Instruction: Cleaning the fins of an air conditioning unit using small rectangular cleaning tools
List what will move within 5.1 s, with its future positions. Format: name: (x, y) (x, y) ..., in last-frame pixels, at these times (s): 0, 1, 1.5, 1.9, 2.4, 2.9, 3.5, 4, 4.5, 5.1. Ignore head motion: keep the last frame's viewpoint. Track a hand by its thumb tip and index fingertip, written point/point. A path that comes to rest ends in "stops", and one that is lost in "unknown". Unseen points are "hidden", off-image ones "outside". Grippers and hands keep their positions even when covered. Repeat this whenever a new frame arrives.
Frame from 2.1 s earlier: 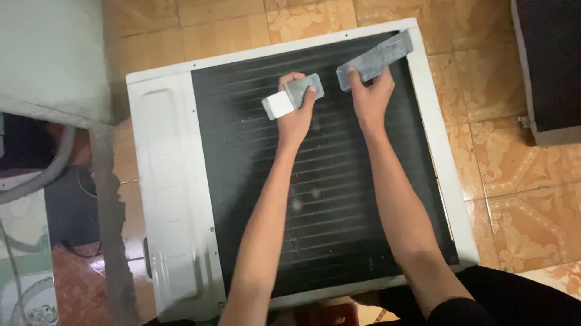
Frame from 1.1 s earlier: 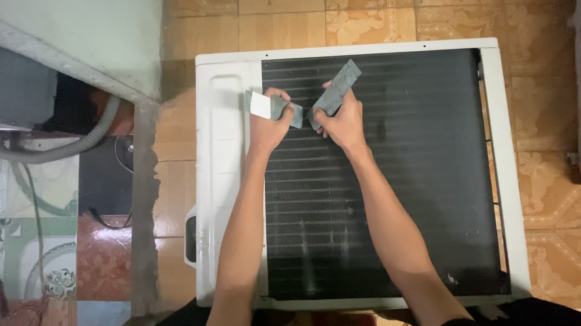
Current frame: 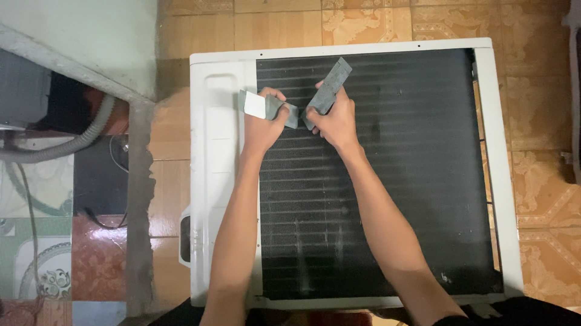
left hand: (286, 108)/(284, 104) (283, 104)/(281, 100) (283, 103)/(280, 98) (283, 101)/(281, 98) (282, 100)/(282, 98) (276, 92)/(279, 90) (279, 98)/(282, 97) (284, 100)/(289, 100) (284, 97)/(290, 98) (281, 94)/(286, 94)
right hand: (312, 109)/(318, 89) (312, 109)/(317, 87) (311, 109)/(319, 87) (313, 107)/(319, 88) (313, 105)/(319, 86) (312, 106)/(310, 94) (319, 103)/(318, 87) (316, 103)/(312, 90) (313, 103)/(312, 92) (315, 96)/(311, 78)

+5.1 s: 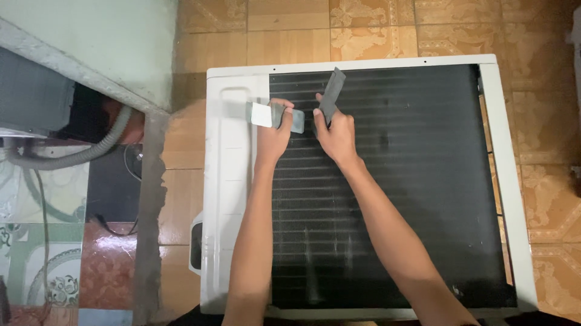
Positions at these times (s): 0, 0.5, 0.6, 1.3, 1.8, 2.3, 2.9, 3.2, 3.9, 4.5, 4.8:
plain grey metal strip: (330, 99) (333, 100) (332, 100) (352, 97) (402, 134) (396, 154) (391, 158) (373, 166) (378, 159) (391, 158) (393, 154)
left hand: (287, 109)/(293, 109) (286, 107)/(290, 107) (285, 107)/(290, 107) (286, 106)/(289, 106) (286, 108)/(285, 114) (290, 113)/(284, 116) (290, 114)/(284, 115) (290, 111)/(285, 113) (290, 112)/(285, 114) (265, 109)/(286, 116) (266, 109)/(286, 113)
right hand: (320, 111)/(317, 94) (325, 110)/(318, 100) (324, 110)/(318, 101) (339, 103)/(333, 93) (378, 136)/(385, 116) (377, 157)/(378, 152) (368, 164)/(373, 159) (352, 175)/(354, 167) (361, 165)/(360, 158) (391, 154)/(377, 142) (407, 152)/(410, 121)

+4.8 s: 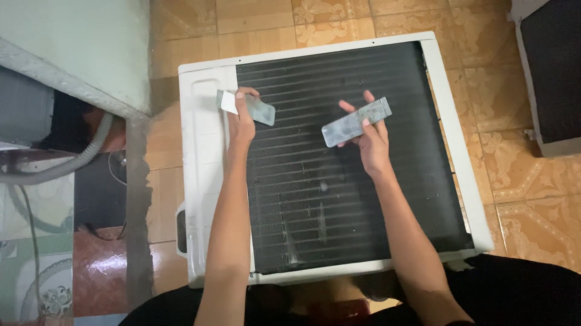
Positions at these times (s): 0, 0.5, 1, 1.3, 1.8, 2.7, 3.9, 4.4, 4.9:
bent metal strip with white patch: (246, 107) (247, 107) (268, 166) (287, 207) (294, 215) (300, 220) stops
plain grey metal strip: (356, 122) (350, 130) (350, 135) (369, 155) (382, 238) (383, 189) (375, 190) (374, 188) (386, 188)
left hand: (238, 94)/(257, 97) (255, 98)/(249, 96) (289, 159)/(280, 172) (291, 210)/(294, 191) (288, 218)/(297, 203) (294, 227)/(303, 209) stops
right hand: (366, 118)/(368, 92) (372, 114)/(355, 108) (366, 117)/(351, 114) (358, 164)/(364, 134) (367, 233)/(389, 223) (358, 196)/(370, 209) (351, 196)/(363, 213) (355, 195)/(365, 211) (357, 195)/(365, 197)

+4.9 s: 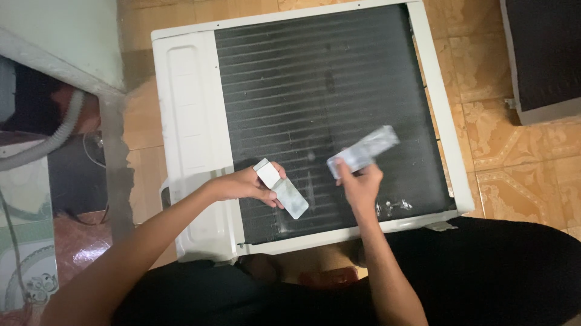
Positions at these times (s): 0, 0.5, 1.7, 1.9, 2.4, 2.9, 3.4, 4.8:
bent metal strip with white patch: (281, 188) (281, 190) (261, 200) stops
plain grey metal strip: (362, 151) (366, 155) (317, 207) (312, 211) (311, 214) (309, 215) (306, 216) (311, 212)
left hand: (275, 196)/(285, 178) (275, 197)/(285, 180) (257, 202)/(269, 199) (254, 201)/(268, 200) stops
right hand: (334, 159)/(343, 161) (340, 162)/(345, 168) (299, 225)/(311, 232) (295, 229)/(309, 235) (296, 235)/(300, 215) (296, 239)/(297, 217) (292, 243)/(293, 228) (299, 238)/(300, 220)

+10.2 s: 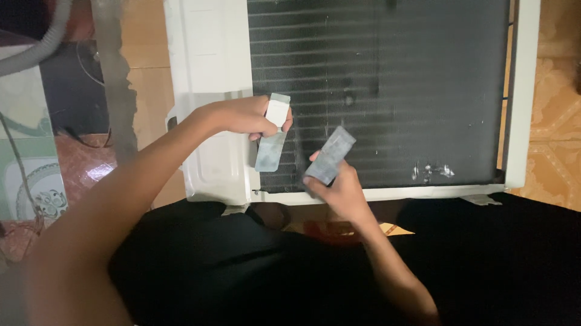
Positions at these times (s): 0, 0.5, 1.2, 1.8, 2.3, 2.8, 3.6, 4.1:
left hand: (274, 139)/(273, 143) (273, 138)/(275, 144) (274, 138)/(276, 143) (273, 136)/(279, 139) (275, 136)/(272, 141) (277, 137)/(267, 141) (272, 132)/(281, 133) (271, 128)/(289, 125)

